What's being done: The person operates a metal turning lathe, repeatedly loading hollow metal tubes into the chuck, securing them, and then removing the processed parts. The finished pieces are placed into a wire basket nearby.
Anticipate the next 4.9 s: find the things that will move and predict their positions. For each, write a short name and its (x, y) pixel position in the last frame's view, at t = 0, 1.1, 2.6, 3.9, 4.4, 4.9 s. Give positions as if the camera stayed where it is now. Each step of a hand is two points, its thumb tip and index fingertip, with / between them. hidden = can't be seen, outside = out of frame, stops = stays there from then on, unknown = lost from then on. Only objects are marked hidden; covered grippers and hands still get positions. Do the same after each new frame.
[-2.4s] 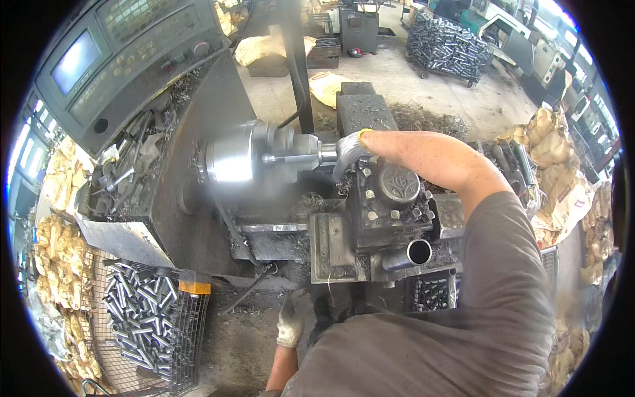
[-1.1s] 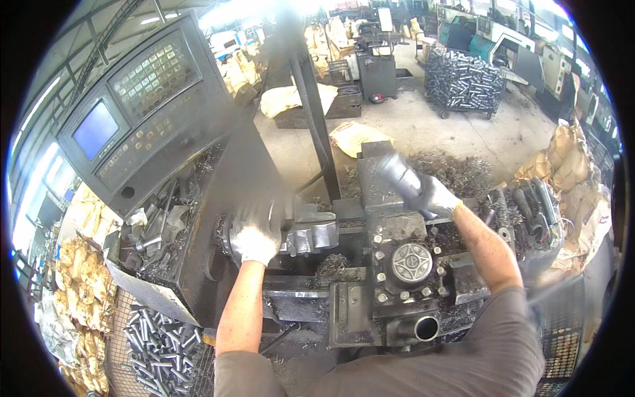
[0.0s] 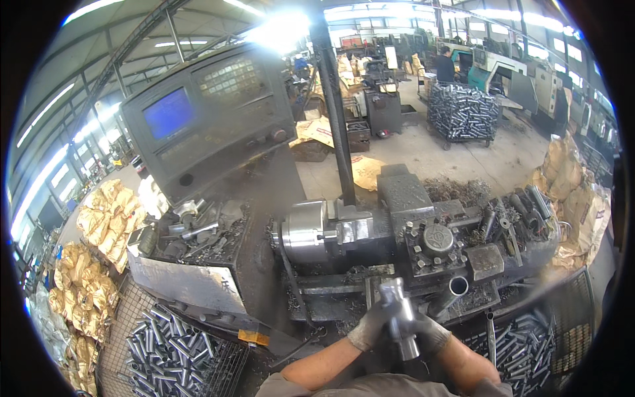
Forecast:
hollow steel tube: (449, 296) (386, 336) (376, 227) (375, 220) hidden hidden
split steel sleeve half: (395, 318) (371, 339) hidden hidden hidden hidden
left hand: (398, 308)/(403, 303) (366, 311)/(382, 319) (240, 355)/(253, 355) (258, 171)/(237, 148) unknown
right hand: (405, 325)/(393, 325) (395, 332)/(395, 307) (393, 240)/(395, 227) (428, 309)/(414, 293) outside outside

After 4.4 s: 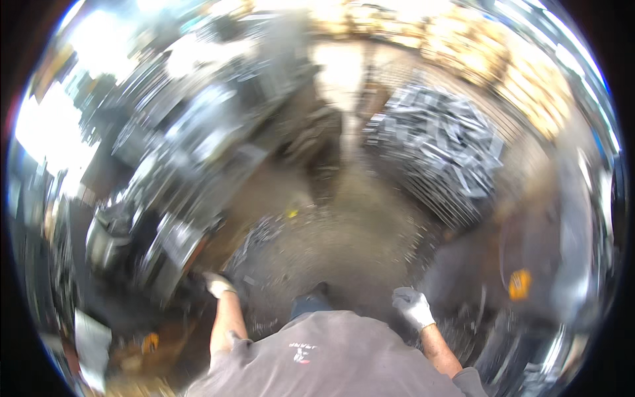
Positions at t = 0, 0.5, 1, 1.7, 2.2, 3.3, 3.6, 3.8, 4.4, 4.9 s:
hollow steel tube: hidden hidden hidden hidden (335, 155) (152, 250) (141, 233) stops
hollow steel tube: hidden hidden hidden (398, 109) hidden (140, 146) (140, 139) stops
left hand: (210, 277)/(209, 278) (177, 366)/(170, 364) (299, 206)/(298, 208) (391, 112)/(388, 118) (343, 167)/(336, 179) (177, 250)/(164, 250) (138, 255)/(116, 250) (101, 243)/(82, 236) (102, 248)/(82, 243) (103, 244)/(85, 241)
right hand: (391, 301)/(391, 293) (328, 250)/(330, 248) (388, 148)/(390, 146) (393, 119)/(396, 125) (399, 138)/(404, 140) (142, 155)/(144, 146) (156, 159)/(156, 152) (134, 202)/(127, 199) (137, 203)/(141, 200) (168, 156)/(165, 157)

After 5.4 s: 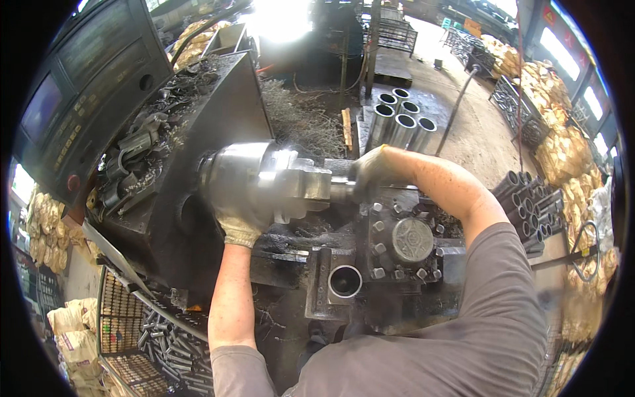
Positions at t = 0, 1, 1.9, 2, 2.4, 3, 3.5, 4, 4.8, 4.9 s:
hollow steel tube: (343, 284) (343, 284) (341, 274) (317, 293) (287, 306) (358, 168) (338, 187) (344, 182) stops
hollow steel tube: (342, 189) (318, 325) (401, 315) stops
split steel sleeve half: hidden (322, 323) (297, 309) (298, 312) (277, 306) (363, 175) hidden hidden hidden hidden
split steel sleeve half: hidden (331, 320) (329, 313) (329, 309) (330, 291) (362, 162) hidden hidden hidden hidden
steel lathe chuck: (258, 183) (256, 179) (256, 179) (256, 179) (256, 179) (273, 179) (255, 181) stops
left hand: (268, 191)/(247, 161) (315, 306)/(321, 301) (268, 282)/(301, 285) (278, 280)/(307, 288) (257, 272)/(288, 276) (260, 175)/(268, 141) (217, 297)/(227, 296) (181, 305)/(190, 313) (111, 155)/(92, 134) (120, 172)/(99, 157)
right hand: (355, 200)/(351, 192) (331, 344)/(342, 324) (338, 285)/(341, 264) (329, 325)/(317, 309) (324, 306)/(332, 290) (396, 167)/(391, 148) (345, 209)/(341, 184) (342, 199)/(347, 180) (469, 300)/(472, 288) (461, 311)/(465, 298)

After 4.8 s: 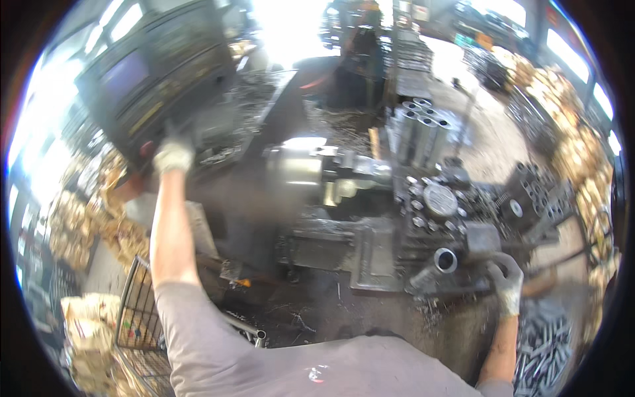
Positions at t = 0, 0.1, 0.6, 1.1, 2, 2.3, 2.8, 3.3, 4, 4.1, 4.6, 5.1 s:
hollow steel tube: (434, 270) (434, 270) (430, 272) outside hidden hidden hidden hidden hidden hidden hidden hidden
left hand: (186, 137)/(167, 119) (204, 145)/(183, 131) (337, 371)/(330, 369) outside unknown
right hand: (492, 267)/(493, 258) (486, 277)/(488, 266) (420, 289)/(426, 265) outside unknown

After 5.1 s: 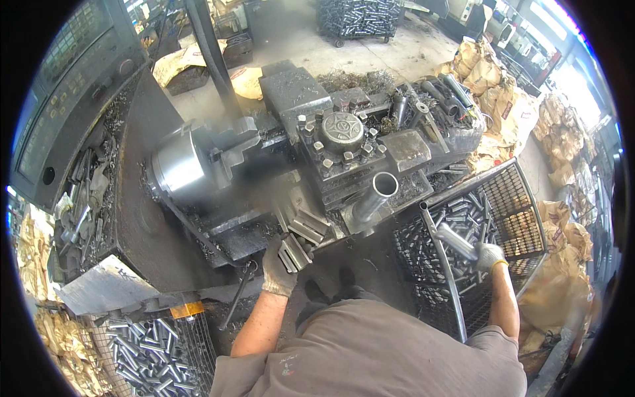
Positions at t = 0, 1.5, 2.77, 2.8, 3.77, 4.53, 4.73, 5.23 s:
hollow steel tube: (373, 198) (274, 120) (268, 130) (268, 130) (268, 126) hidden hidden hidden
left hand: (272, 237)/(292, 234) (242, 246)/(247, 248) (189, 323)/(197, 324) (188, 324)/(198, 325) (240, 206)/(223, 192) (447, 381)/(442, 381) (487, 344)/(484, 339) (509, 342)/(501, 347)
right hand: (472, 268)/(477, 254) (299, 111)/(286, 102) (277, 125)/(271, 109) (277, 118)/(273, 101) (328, 272)/(316, 262) outside outside outside

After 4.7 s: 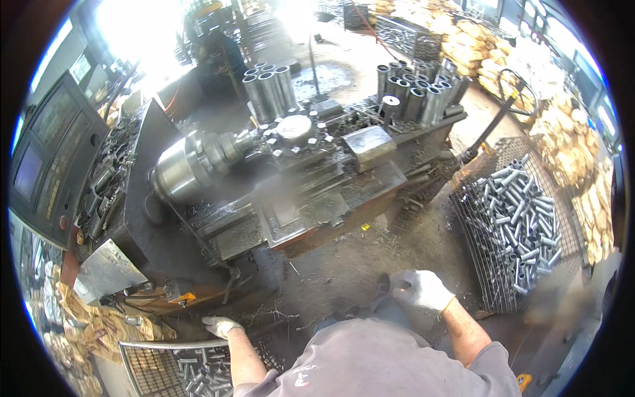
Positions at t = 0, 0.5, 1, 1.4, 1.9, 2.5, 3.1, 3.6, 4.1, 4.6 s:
hollow steel tube: (243, 141) (243, 141) (243, 141) (240, 140) (249, 143) (259, 134) (275, 222) (327, 184) stops
split steel sleeve half: hidden hidden hidden hidden hidden (263, 139) (284, 231) (269, 248) (255, 235) (195, 168)
split steel sleeve half: hidden hidden hidden hidden hidden (260, 133) (290, 222) (285, 216) stops
left hand: (204, 316)/(207, 318) (175, 313)/(184, 308) (256, 325)/(258, 325) (261, 329)/(263, 329) (266, 309)/(267, 307) (268, 312)/(269, 312) (272, 211)/(276, 212) (247, 233)/(269, 229) (217, 233)/(250, 212) (226, 168)/(189, 158)
right hand: (397, 293)/(396, 279) (337, 181)/(326, 168) (272, 150)/(271, 145) (249, 146)/(247, 147) (246, 129)/(241, 123) (281, 132)/(278, 125) (287, 236)/(297, 244) (321, 212)/(320, 200) (294, 82)/(292, 71) (216, 115)/(201, 106)

